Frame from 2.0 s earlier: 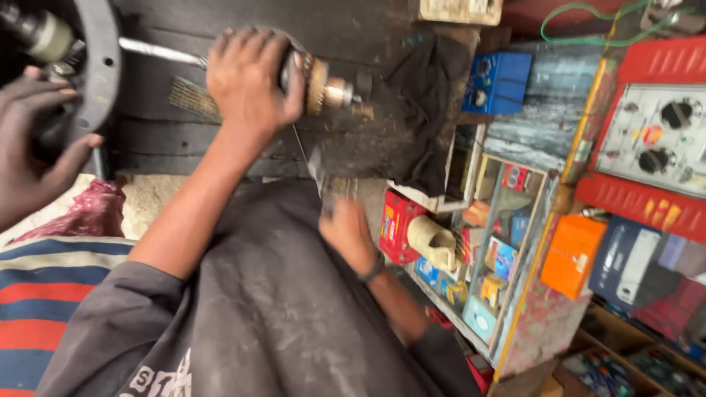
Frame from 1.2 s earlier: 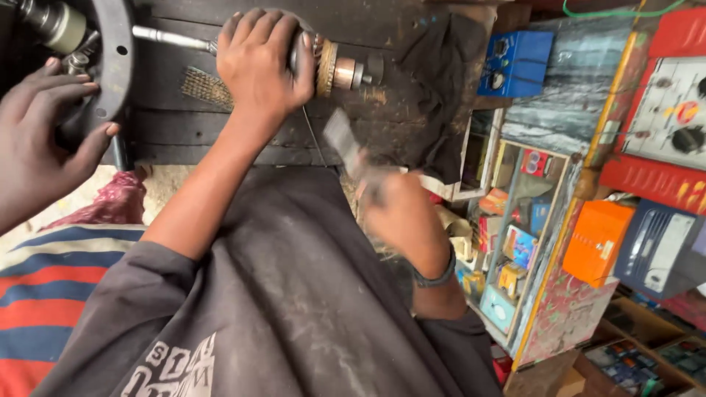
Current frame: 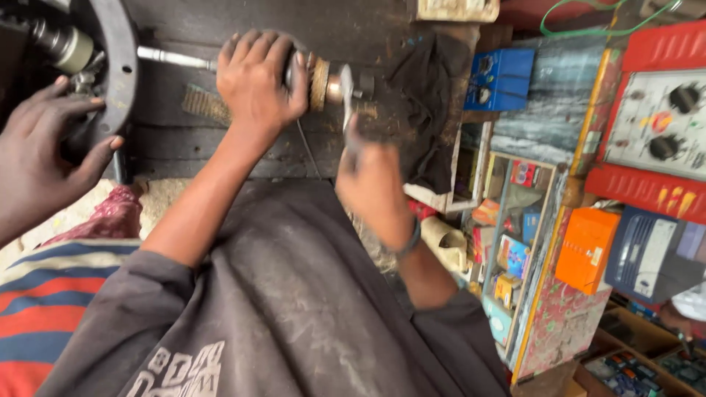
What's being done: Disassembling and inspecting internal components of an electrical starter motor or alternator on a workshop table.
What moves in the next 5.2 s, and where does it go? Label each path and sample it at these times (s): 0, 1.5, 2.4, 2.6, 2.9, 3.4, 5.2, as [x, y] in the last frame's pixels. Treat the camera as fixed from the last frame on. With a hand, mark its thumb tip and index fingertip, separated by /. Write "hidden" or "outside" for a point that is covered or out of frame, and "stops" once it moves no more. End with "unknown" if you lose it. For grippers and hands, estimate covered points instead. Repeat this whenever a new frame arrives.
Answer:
worn flat metal blade: [349, 105] [340, 157] [365, 87] stops
black cloth rag: [425, 105] [425, 105] [442, 96] [434, 96] [465, 144] [341, 82] [322, 143]
left hand: [294, 62]/[288, 41] [301, 65]/[290, 45] [291, 65]/[288, 48] [285, 67]/[285, 51] [282, 68]/[282, 52] [279, 70]/[274, 54] [286, 71]/[271, 46]
right hand: [345, 154]/[347, 130] [335, 182]/[336, 156] [407, 127]/[412, 120] [427, 117]/[455, 111] [484, 152]/[482, 134] [334, 112]/[338, 87] [342, 81]/[342, 64]

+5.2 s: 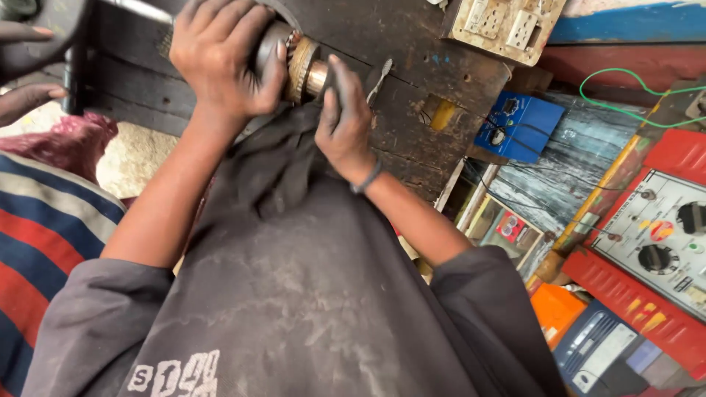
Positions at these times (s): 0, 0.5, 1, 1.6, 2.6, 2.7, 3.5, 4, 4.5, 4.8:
motor armature with shaft: [254, 53] [235, 47] [192, 24] stops
black cloth rag: [285, 149] [326, 146] [363, 135] [331, 136] stops
wooden tool drawer: hidden hidden hidden [243, 176] [174, 162] [173, 160] [171, 163] [163, 161] [163, 160] [184, 160]
dark hacksaw blade piece: hidden hidden hidden hidden hidden hidden hidden [224, 191] [216, 182] [231, 165]
left hand: [274, 53]/[266, 19] [253, 143]/[274, 85] [176, 149]/[184, 150] [184, 144]/[189, 143] [150, 191]/[170, 183] [140, 191]/[166, 183] [139, 195]/[164, 186] [139, 193]/[160, 187] [139, 193]/[164, 187] [144, 190]/[171, 179]
right hand: [336, 85]/[341, 67] [392, 114]/[400, 101] [393, 151]/[399, 143] [311, 216]/[315, 206] [241, 202]/[241, 197] [241, 201]/[243, 197] [229, 187]/[229, 186] [226, 171]/[225, 166] [241, 194]/[246, 183] [217, 192]/[212, 186]

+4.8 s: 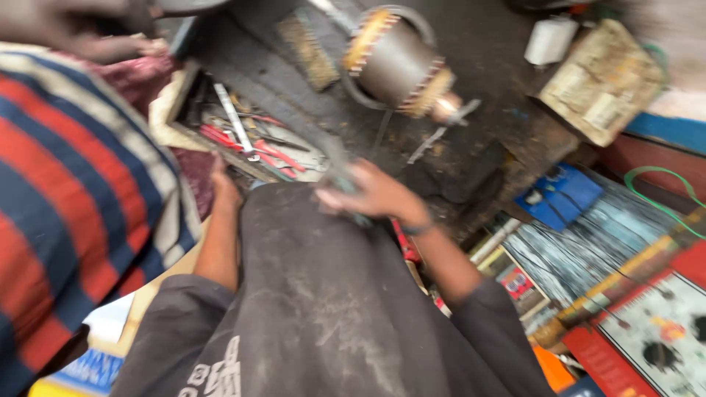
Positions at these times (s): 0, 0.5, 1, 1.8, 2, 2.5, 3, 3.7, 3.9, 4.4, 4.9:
motor armature with shaft: [394, 64] [394, 64] [394, 64] [384, 90] [387, 90] [385, 92] [383, 91] [381, 88] stops
dark hacksaw blade piece: [343, 182] [366, 210] [452, 192] [460, 137] [455, 133] [454, 131] [477, 149] [456, 131] [458, 126] [452, 123] [449, 125]
left hand: [212, 150]/[237, 147] [226, 118]/[252, 119] [254, 110]/[244, 115] [458, 69]/[427, 67] [458, 71]/[419, 77] [444, 65]/[419, 66] [435, 66]/[416, 58] stops
right hand: [325, 202]/[318, 192] [352, 215]/[346, 203] [444, 194]/[445, 188] [449, 134]/[458, 130] [442, 132]/[453, 128] [444, 136]/[447, 116] [471, 153]/[465, 135] [447, 130]/[453, 120] [445, 128]/[451, 115] [441, 120]/[446, 110] [448, 129]/[450, 117]

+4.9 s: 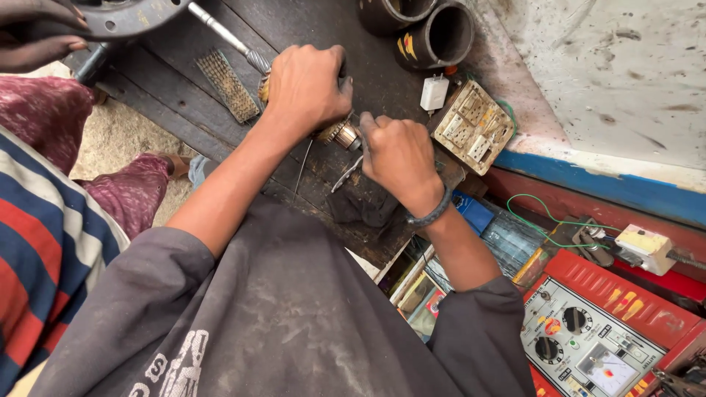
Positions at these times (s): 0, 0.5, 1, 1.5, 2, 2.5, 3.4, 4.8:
motor armature with shaft: [303, 101] [307, 103] [307, 103] [306, 104] [312, 99] [305, 96] [331, 93] [319, 89]
dark hacksaw blade piece: [370, 132] [385, 123] [374, 129] [372, 127] [407, 117] [402, 128] [410, 145] [382, 135]
left hand: [349, 81]/[332, 73] [349, 85]/[331, 76] [348, 85]/[330, 77] [345, 84]/[331, 76] [350, 83]/[334, 75] [348, 78]/[332, 71] [347, 55]/[346, 36] [347, 50]/[342, 30]
right hand: [369, 136]/[369, 125] [384, 126]/[383, 110] [365, 130]/[367, 117] [372, 131]/[371, 121] [402, 126]/[400, 119] [385, 126]/[393, 120] [393, 150]/[395, 128] [379, 135]/[382, 129]

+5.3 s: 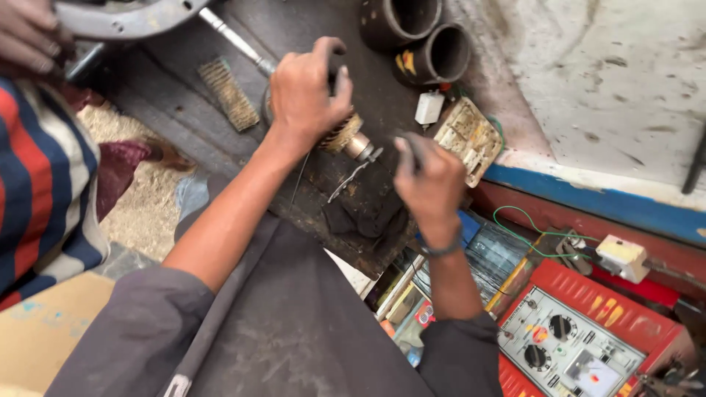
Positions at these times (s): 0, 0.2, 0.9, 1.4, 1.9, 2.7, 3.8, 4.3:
dark hacksaw blade piece: [410, 153] [383, 147] [370, 149] [412, 151] [381, 142] [369, 143] [369, 202] [355, 204]
left hand: [341, 71]/[337, 50] [340, 72]/[337, 53] [338, 72]/[334, 53] [336, 80]/[330, 55] [339, 77]/[331, 57] [336, 74]/[329, 55] [324, 84]/[291, 56] [317, 85]/[310, 82]
right hand: [402, 143]/[403, 136] [374, 139]/[380, 131] [363, 141]/[369, 133] [410, 159]/[402, 148] [371, 139]/[372, 123] [370, 145]/[363, 122] [392, 159]/[357, 143] [352, 183]/[362, 153]

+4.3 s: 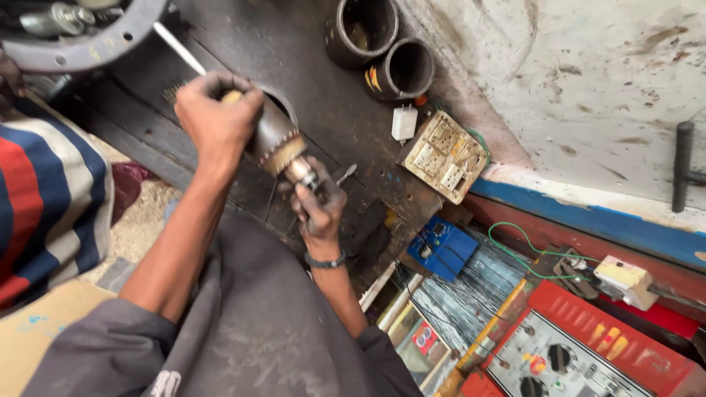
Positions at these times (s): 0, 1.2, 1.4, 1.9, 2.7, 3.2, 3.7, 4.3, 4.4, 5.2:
motor armature with shaft: [260, 124] [283, 110] [281, 110] [274, 100] [269, 97] stops
dark hacksaw blade piece: [307, 210] [317, 194] [322, 191] [319, 212] [290, 173] [290, 172] [290, 172] [301, 175] [294, 170] [286, 172]
left hand: [252, 92]/[245, 89] [288, 65]/[287, 55] [287, 60]/[285, 52] [285, 52]/[283, 44] [295, 62]/[287, 51] [293, 58]/[286, 46] stops
right hand: [301, 188]/[311, 158] [291, 191]/[306, 164] [299, 189]/[312, 161] [321, 190]/[315, 176] [284, 166]/[289, 174] [285, 164]/[292, 171] [294, 174]/[298, 175] [295, 164]/[303, 169] [286, 163]/[296, 174] [287, 174]/[294, 173]

